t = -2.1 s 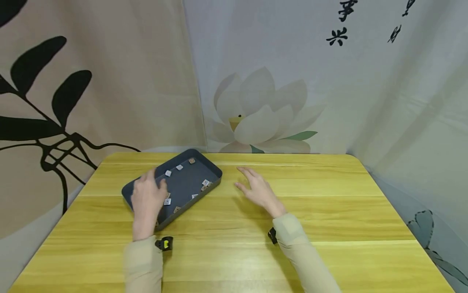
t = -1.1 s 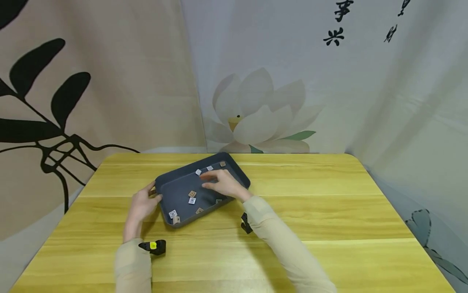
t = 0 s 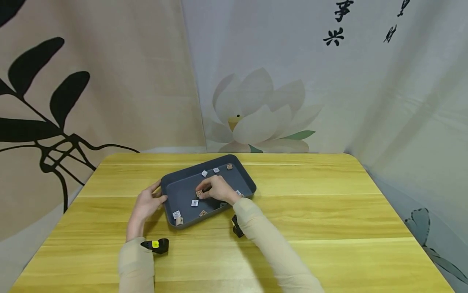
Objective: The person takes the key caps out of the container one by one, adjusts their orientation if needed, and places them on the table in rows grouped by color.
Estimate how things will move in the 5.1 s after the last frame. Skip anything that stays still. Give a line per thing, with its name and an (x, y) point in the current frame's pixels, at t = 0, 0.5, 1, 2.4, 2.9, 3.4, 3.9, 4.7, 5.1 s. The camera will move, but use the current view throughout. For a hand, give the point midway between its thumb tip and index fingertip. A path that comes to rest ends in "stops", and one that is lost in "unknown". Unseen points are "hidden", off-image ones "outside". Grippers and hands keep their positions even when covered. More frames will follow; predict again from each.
tan keycap: (199, 193) (222, 177) (259, 169) (271, 179) stops
right hand: (194, 193) (218, 178) (250, 170) (267, 179) (267, 179) (267, 174) (237, 181) (227, 199) (226, 193)

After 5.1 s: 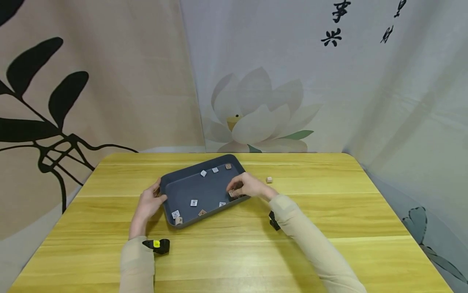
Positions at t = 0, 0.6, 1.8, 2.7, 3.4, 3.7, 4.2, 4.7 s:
tan keycap: (232, 193) (251, 174) (279, 175) (277, 178) stops
right hand: (225, 193) (243, 176) (272, 177) (270, 179) (255, 170) (238, 181) (233, 195) (234, 196)

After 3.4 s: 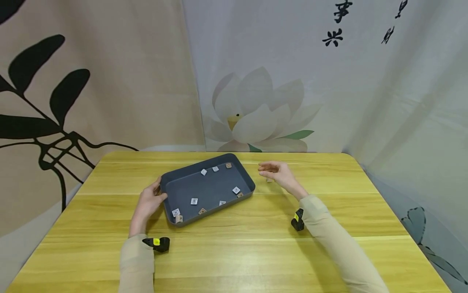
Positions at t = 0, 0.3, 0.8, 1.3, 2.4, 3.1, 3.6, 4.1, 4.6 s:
tan keycap: (240, 195) (240, 195) (240, 194) (240, 194) (260, 173) (270, 172) (274, 171) (277, 172) (285, 172)
right hand: (255, 169) (239, 180) (233, 194) (234, 195) (252, 173) (262, 172) (265, 171) (268, 173) (278, 172)

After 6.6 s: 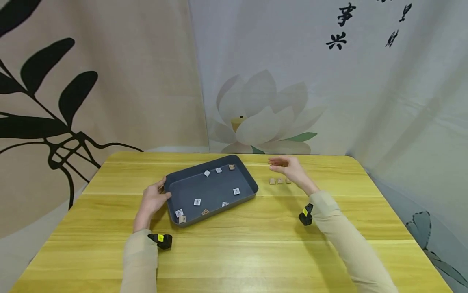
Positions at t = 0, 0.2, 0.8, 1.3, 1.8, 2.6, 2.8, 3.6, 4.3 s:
tan keycap: (205, 212) (205, 212) (205, 212) (205, 211) (209, 198) (231, 184) (236, 181) (256, 176) (275, 172)
right hand: (264, 165) (238, 176) (204, 203) (201, 209) (203, 198) (223, 184) (229, 183) (251, 176) (268, 172)

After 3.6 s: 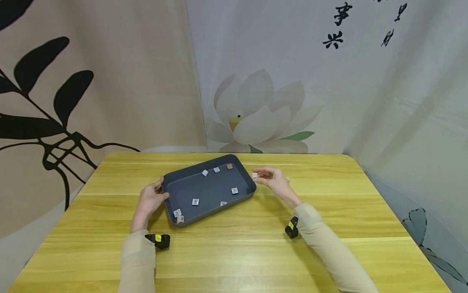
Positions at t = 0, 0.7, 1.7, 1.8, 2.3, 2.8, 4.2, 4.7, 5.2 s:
tan keycap: (254, 175) (273, 171) (297, 173) (297, 175) (295, 179) stops
right hand: (249, 175) (266, 171) (291, 173) (291, 175) (289, 179) (291, 174) (177, 214) (177, 218) (176, 219)

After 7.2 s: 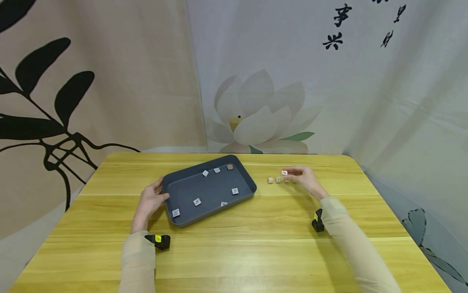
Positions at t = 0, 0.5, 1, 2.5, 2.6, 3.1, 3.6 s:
tan keycap: (284, 173) (301, 175) (304, 179) stops
right hand: (279, 173) (296, 176) (298, 179) (226, 163) (224, 164) (223, 168) (220, 172)

